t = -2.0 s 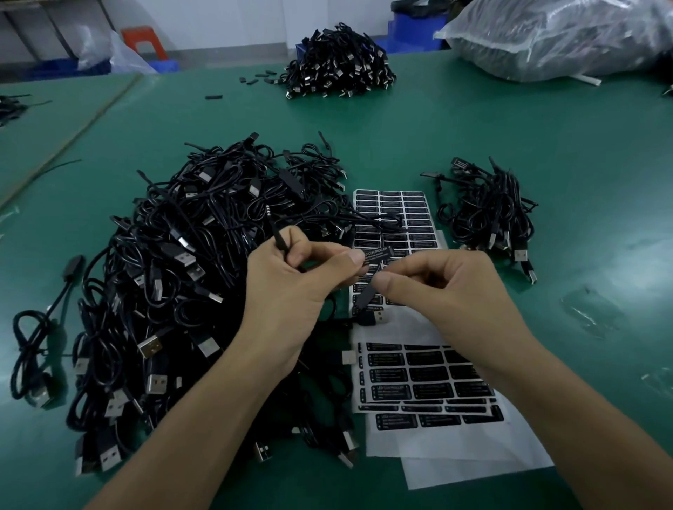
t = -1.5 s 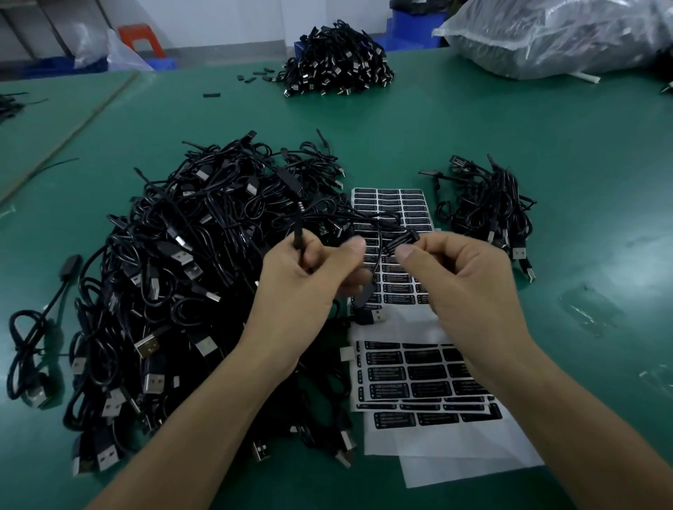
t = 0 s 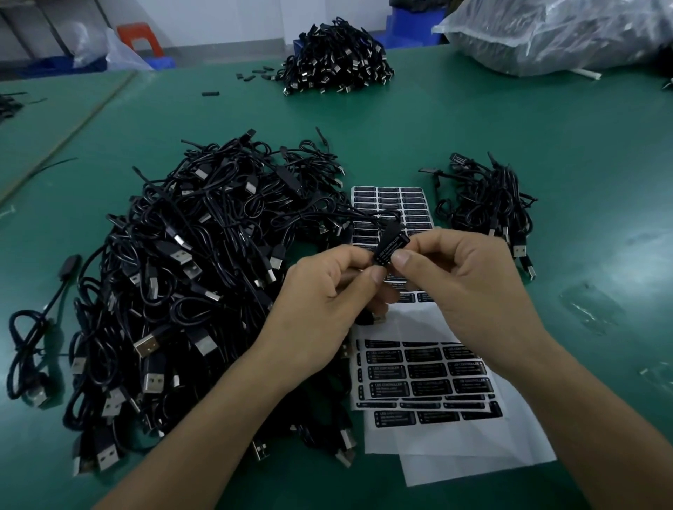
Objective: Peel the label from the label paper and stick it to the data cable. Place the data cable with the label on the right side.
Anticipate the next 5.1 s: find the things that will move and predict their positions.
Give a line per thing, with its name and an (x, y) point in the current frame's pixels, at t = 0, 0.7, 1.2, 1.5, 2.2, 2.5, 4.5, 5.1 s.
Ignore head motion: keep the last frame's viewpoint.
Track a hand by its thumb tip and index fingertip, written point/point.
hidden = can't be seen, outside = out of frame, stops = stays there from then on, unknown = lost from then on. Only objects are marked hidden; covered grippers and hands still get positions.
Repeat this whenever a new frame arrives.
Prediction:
black USB data cable: (376, 269) (378, 275) (378, 275) (380, 273) (384, 273) (384, 274) (456, 220) (497, 188)
left hand: (375, 270)/(389, 276) (377, 277)/(386, 289) (379, 279)/(392, 288) (381, 279)/(392, 287) (383, 282)/(395, 287) (384, 282)/(397, 285) (209, 138)/(224, 146) (238, 166)/(241, 174)
right hand: (392, 254)/(391, 269) (390, 256)/(393, 274) (392, 257)/(395, 277) (391, 259)/(396, 278) (386, 258)/(398, 273) (382, 256)/(405, 274) (426, 213)/(425, 226) (508, 162)/(518, 173)

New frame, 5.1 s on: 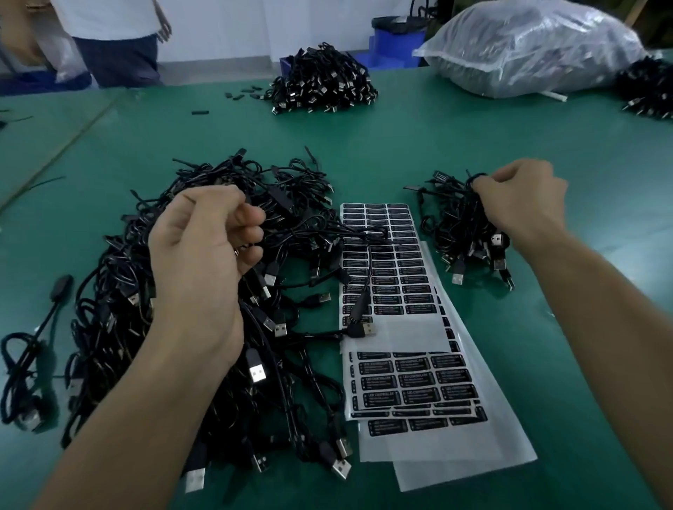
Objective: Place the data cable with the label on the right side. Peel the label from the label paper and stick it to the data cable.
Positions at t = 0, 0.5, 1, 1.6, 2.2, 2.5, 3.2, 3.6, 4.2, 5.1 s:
black USB data cable: (360, 234) (360, 234) (355, 230) (361, 208) (362, 293) (421, 200) (350, 257) (368, 274) (360, 292) (363, 295)
white sheet of black labels: (387, 273) (387, 273) (387, 273) (387, 273) (387, 273) (387, 273) (387, 273) (387, 273) (387, 273) (383, 259)
left hand: (236, 191)/(240, 200) (265, 202)/(274, 211) (367, 325)/(351, 306) (349, 273)/(300, 232) (330, 297)/(353, 273) (260, 266)/(281, 229) (283, 256)/(263, 267) (364, 270)/(368, 293) (352, 301)/(353, 311) (377, 301)/(353, 312)
right hand: (485, 182)/(494, 191) (346, 266)/(358, 264) (380, 261)/(366, 230) (394, 239)/(378, 212) (414, 244)/(389, 228) (476, 194)/(475, 167) (391, 255)/(400, 231) (371, 288)/(375, 264) (436, 229)/(434, 228) (414, 267)/(416, 254)

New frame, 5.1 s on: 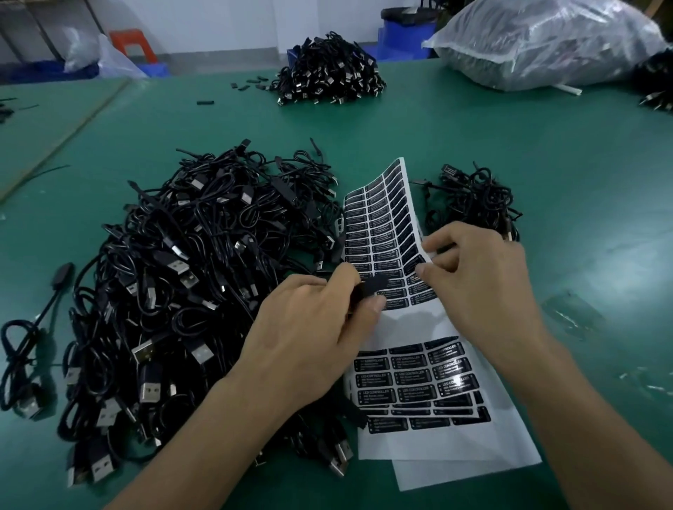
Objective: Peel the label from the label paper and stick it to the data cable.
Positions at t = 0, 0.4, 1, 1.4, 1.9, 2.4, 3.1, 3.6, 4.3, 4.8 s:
black USB data cable: (364, 289) (351, 311) (351, 322) (348, 320) (348, 316) (312, 278) (315, 278) (322, 271) (340, 279) (350, 269)
small black label: hidden hidden hidden hidden hidden (349, 282) (347, 275) (361, 264) (383, 206) (396, 209)
white sheet of black labels: (386, 252) (390, 266) (391, 266) (391, 266) (390, 267) (388, 270) (377, 277) stops
left hand: (379, 295)/(354, 306) (377, 292)/(336, 307) (392, 321)/(368, 308) (376, 317)/(367, 314) (365, 309)/(362, 314) (332, 260)/(332, 287) (340, 263)/(338, 290) (349, 250)/(327, 268) (380, 295)/(348, 263) (354, 273)/(360, 288)
right hand: (418, 261)/(421, 249) (383, 282)/(392, 264) (390, 310)/(383, 281) (388, 312)/(382, 280) (385, 314)/(380, 279) (393, 292)/(435, 250) (335, 288)/(355, 283) (363, 266)/(353, 265) (347, 272)/(382, 194) (389, 225)/(390, 206)

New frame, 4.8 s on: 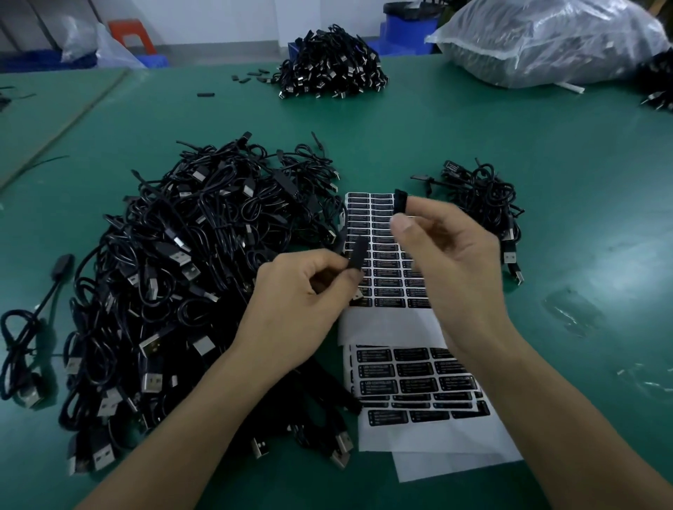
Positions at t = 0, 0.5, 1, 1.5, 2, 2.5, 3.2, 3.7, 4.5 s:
black USB data cable: (352, 263) (339, 247) (343, 250) (350, 262) (353, 264) (353, 269) stops
small black label: (400, 203) (387, 222) (376, 234) (361, 246) (360, 247) (360, 249) stops
left hand: (356, 267)/(362, 282) (336, 250)/(345, 255) (341, 255)/(351, 260) (353, 266)/(362, 264) (358, 268)/(359, 259) (361, 278)/(363, 263) (362, 279)/(364, 267) stops
right hand: (392, 219)/(394, 200) (388, 240)/(381, 228) (370, 243)/(380, 239) (364, 254)/(368, 245) (360, 254)/(364, 251) (364, 253)/(367, 247) (360, 254)/(364, 249) stops

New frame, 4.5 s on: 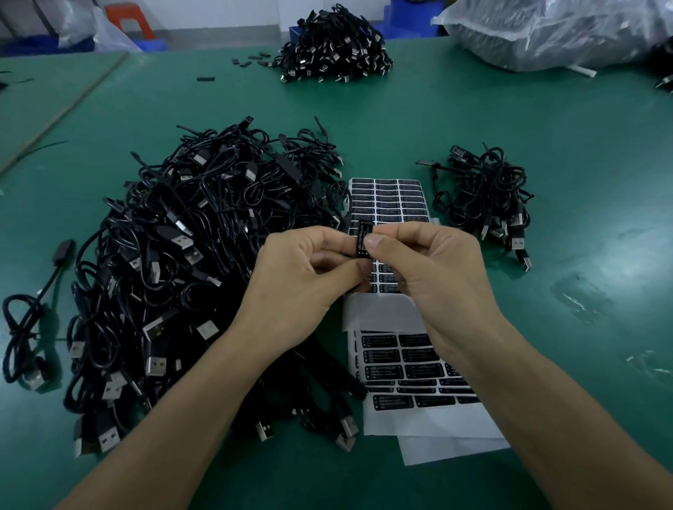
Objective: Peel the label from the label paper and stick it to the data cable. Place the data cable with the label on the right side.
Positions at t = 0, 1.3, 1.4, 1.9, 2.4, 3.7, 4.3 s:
black USB data cable: (361, 258) (361, 260) (364, 259) (366, 253) (340, 246) (492, 187) (492, 187)
small black label: (364, 239) (364, 234) (370, 231) (368, 242) (309, 196) hidden hidden
left hand: (369, 264)/(368, 254) (361, 256)/(367, 258) (365, 258)/(368, 259) (379, 254)/(361, 278) (322, 197)/(318, 212) (272, 198)/(296, 213) (305, 206)/(328, 206)
right hand: (365, 239)/(369, 236) (363, 240)/(376, 226) (360, 238)/(369, 224) (379, 216)/(370, 263) (324, 280)/(328, 277) (382, 195)/(372, 191) (338, 220)/(334, 232)

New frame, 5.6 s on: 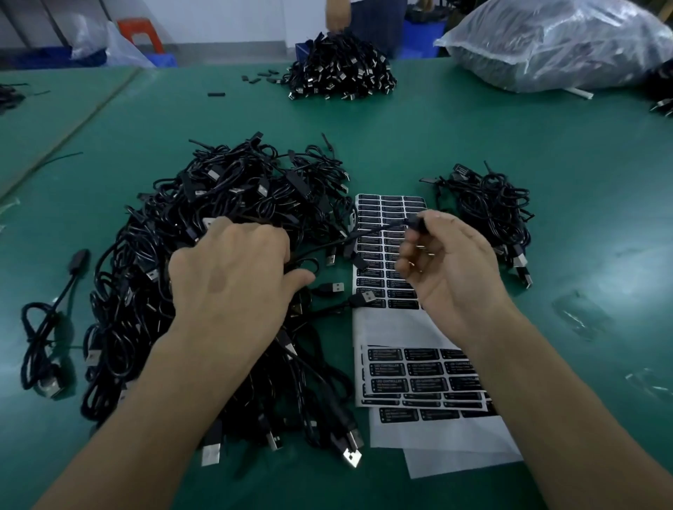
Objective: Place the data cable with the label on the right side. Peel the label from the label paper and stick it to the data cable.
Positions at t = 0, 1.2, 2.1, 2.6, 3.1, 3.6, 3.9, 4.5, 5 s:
white sheet of black labels: (389, 267) (389, 267) (389, 267) (414, 255) (404, 249) (406, 255) stops
black USB data cable: (352, 238) (338, 265) (378, 276) (371, 261) (366, 284) (367, 277) (369, 280) (354, 287) (356, 288)
left hand: (322, 261)/(284, 262) (314, 269)/(280, 280) (373, 267)/(367, 289) (352, 274)/(377, 289) (405, 294)/(395, 291) (394, 296)/(393, 283) (400, 289)/(401, 284) (393, 277)/(394, 289) (390, 285)/(394, 292)
right hand: (421, 217)/(414, 226) (409, 255)/(407, 260) (413, 282)/(433, 261) (432, 263)/(440, 271) (400, 259)/(394, 298) (403, 286)/(400, 293) (396, 281)/(394, 290) (394, 280)/(382, 297) (393, 282)/(384, 296)

